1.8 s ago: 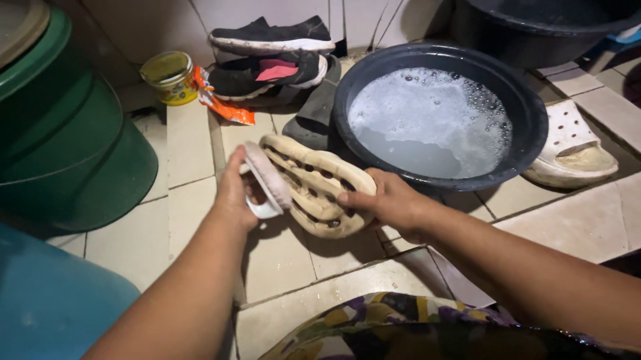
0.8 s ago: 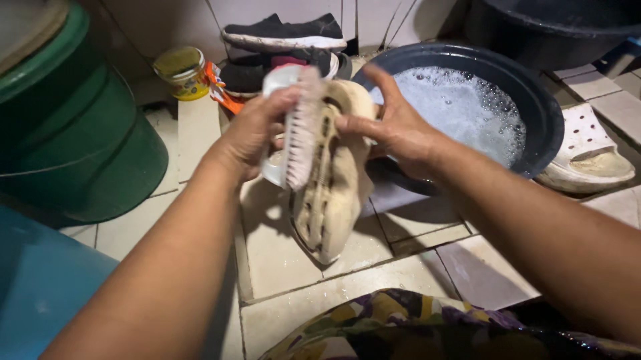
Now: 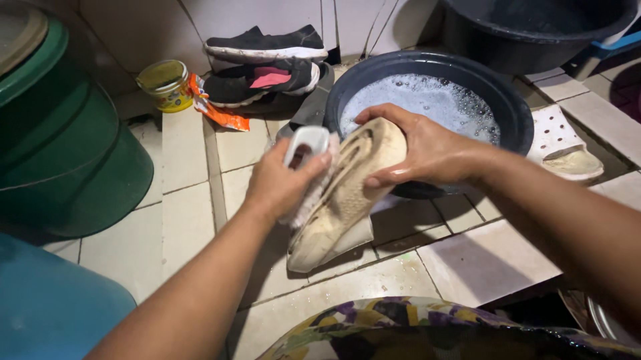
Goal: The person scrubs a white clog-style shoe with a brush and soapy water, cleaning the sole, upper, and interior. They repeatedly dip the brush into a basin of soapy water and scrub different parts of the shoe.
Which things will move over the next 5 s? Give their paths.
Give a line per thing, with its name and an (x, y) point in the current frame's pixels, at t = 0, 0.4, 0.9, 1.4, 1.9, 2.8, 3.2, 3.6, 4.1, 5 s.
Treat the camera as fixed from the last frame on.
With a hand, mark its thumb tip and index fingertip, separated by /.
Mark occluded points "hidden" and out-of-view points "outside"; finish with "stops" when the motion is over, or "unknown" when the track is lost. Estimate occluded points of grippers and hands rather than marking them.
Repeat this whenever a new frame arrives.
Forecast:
white clog-style shoe: (346, 195) (323, 164) (322, 168) (315, 183) (325, 177) (329, 178) (332, 184) (336, 190) (333, 165) (333, 96)
white scrub brush with handle: (311, 172) (304, 118) (300, 139) (320, 119) (328, 110) (267, 175) (265, 187) (277, 202) (287, 173) (332, 138)
left hand: (326, 159)/(307, 150) (331, 104)/(306, 86) (318, 139)/(296, 115) (340, 132)/(310, 101) (343, 132)/(313, 112) (294, 165)/(268, 158) (292, 179)/(264, 175) (303, 203)/(280, 184) (310, 184)/(293, 151) (338, 154)/(306, 118)
right hand: (370, 190)/(358, 117) (325, 167)/(327, 90) (332, 162)/(323, 94) (335, 169)/(326, 106) (346, 176)/(339, 105) (365, 197)/(362, 129) (364, 161)/(365, 165) (368, 164)/(364, 161) (364, 140)/(362, 119) (386, 77)/(384, 60)

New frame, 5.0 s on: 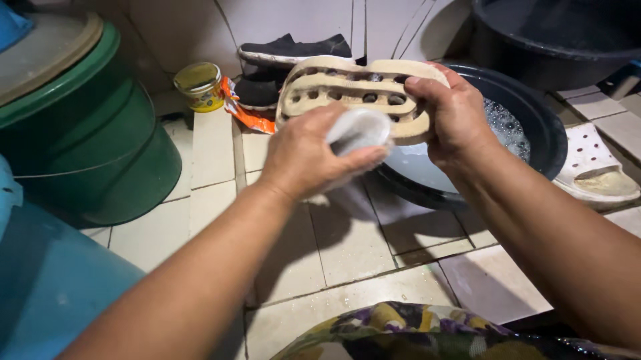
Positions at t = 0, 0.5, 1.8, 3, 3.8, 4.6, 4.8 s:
white clog-style shoe: (359, 98) (371, 101) (351, 184) (357, 149) (347, 186) (369, 195) (372, 201)
white scrub brush with handle: (356, 138) (343, 121) (374, 144) (260, 145) (307, 101) (325, 93) (321, 96)
left hand: (361, 153)/(331, 117) (360, 139)/(326, 118) (386, 162)/(351, 124) (276, 110)/(265, 119) (319, 103)/(291, 80) (351, 105)/(324, 74) (342, 110)/(315, 78)
right hand: (412, 81)/(411, 66) (416, 89)/(413, 73) (402, 128)/(385, 133) (419, 128)/(404, 122) (337, 181)/(344, 158) (364, 190)/(364, 168) (370, 196)/(365, 167)

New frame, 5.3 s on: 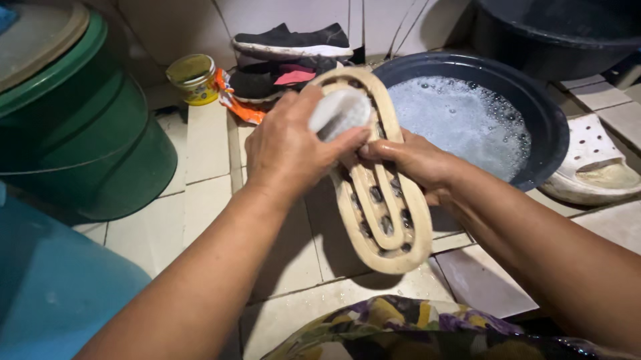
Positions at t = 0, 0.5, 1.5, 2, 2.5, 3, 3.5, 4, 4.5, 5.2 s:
white clog-style shoe: (373, 172) (370, 106) (402, 87) (320, 100) (317, 120) (319, 106) (316, 99) (323, 101) (312, 106) (313, 107)
white scrub brush with handle: (339, 118) (345, 149) (296, 192) (293, 220) stops
left hand: (353, 134)/(318, 94) (371, 153)/(334, 128) (313, 185)/(285, 175) (318, 120)/(318, 118) (317, 132)/(311, 141) (316, 123)/(315, 125) (319, 114)/(303, 121) (323, 123)/(303, 131) (305, 123)/(299, 127) (305, 123)/(297, 123)
right hand: (360, 153)/(357, 144) (372, 74)/(362, 84) (424, 52)/(385, 76) (426, 81)/(409, 101) (351, 143)/(352, 126) (341, 145)/(345, 141) (339, 137)/(342, 122) (334, 144)/(347, 138) (335, 147)/(332, 128) (334, 160)/(347, 159)

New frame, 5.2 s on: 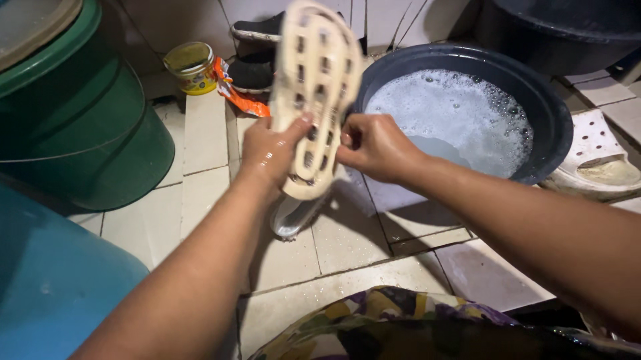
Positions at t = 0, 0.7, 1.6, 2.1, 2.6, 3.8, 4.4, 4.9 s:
white clog-style shoe: (316, 98) (317, 92) (323, 98) (318, 98) (325, 88) (310, 94) (322, 129) (336, 187)
white scrub brush with handle: (295, 215) (295, 215) (295, 215) (295, 215) (295, 215) (295, 215) (295, 205) (273, 172)
left hand: (308, 115)/(299, 114) (306, 115)/(306, 114) (313, 121)/(302, 115) (312, 121)/(300, 114) (300, 96)/(307, 108) (289, 109)/(307, 112) (291, 203)/(285, 199) (282, 152)/(262, 156)
right hand: (336, 153)/(350, 152) (344, 90)/(348, 75) (350, 101)/(357, 92) (346, 98)/(346, 100) (314, 117)/(327, 107) (329, 85)/(322, 105) (340, 132)/(327, 153) (347, 165)/(331, 185)

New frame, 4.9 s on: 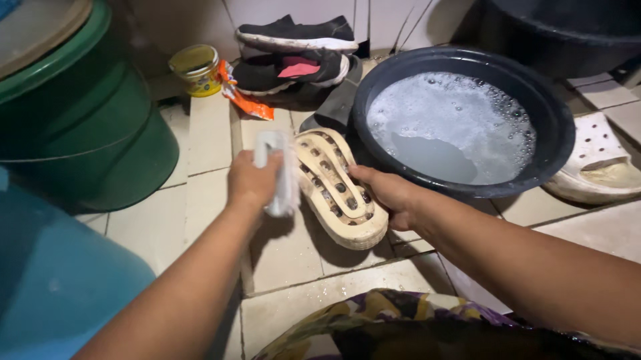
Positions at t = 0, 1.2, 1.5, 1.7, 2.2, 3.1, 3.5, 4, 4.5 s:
white clog-style shoe: (339, 188) (341, 190) (343, 187) (343, 185) (342, 178) (351, 163) (349, 153) (351, 123) (345, 86)
white scrub brush with handle: (276, 173) (303, 182) (311, 190) (305, 175) (320, 146) (309, 118) (314, 127) (302, 102) (358, 104)
left hand: (284, 153)/(265, 157) (324, 178)/(294, 151) (337, 189)/(306, 160) (324, 171)/(293, 148) (332, 152)/(296, 114) (313, 120)/(276, 91) (314, 125)/(276, 95) (330, 98)/(290, 77) (364, 135)/(327, 87)
right hand: (350, 166)/(333, 186) (349, 162)/(338, 180) (350, 158)/(337, 179) (336, 184)/(334, 176) (334, 184)/(333, 159) (352, 175)/(344, 135) (359, 164)/(350, 132) (367, 111)/(351, 109) (375, 87)/(359, 89)

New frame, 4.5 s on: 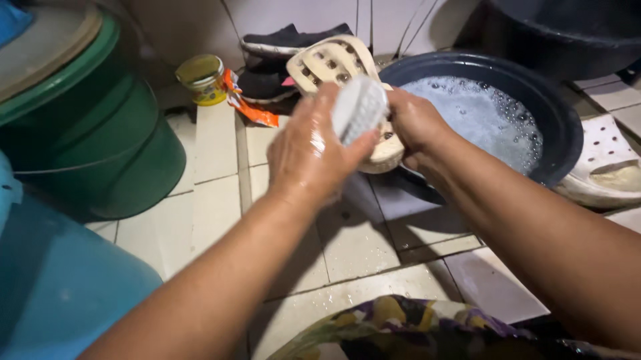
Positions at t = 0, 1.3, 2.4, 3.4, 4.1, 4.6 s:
white clog-style shoe: (346, 95) (338, 167) (331, 146) (349, 170) (346, 186) (367, 198)
white scrub brush with handle: (358, 113) (307, 101) (291, 150) (326, 131) (283, 201) (296, 193)
left hand: (364, 143)/(327, 97) (337, 93)/(300, 68) (316, 138)/(279, 108) (334, 149)/(303, 110) (296, 188)/(280, 179) (309, 172)/(290, 166)
right hand: (375, 96)/(360, 98) (338, 141)/(353, 128) (346, 140)/(362, 87) (359, 94)/(344, 116) (386, 125)/(384, 131) (406, 180)/(396, 159)

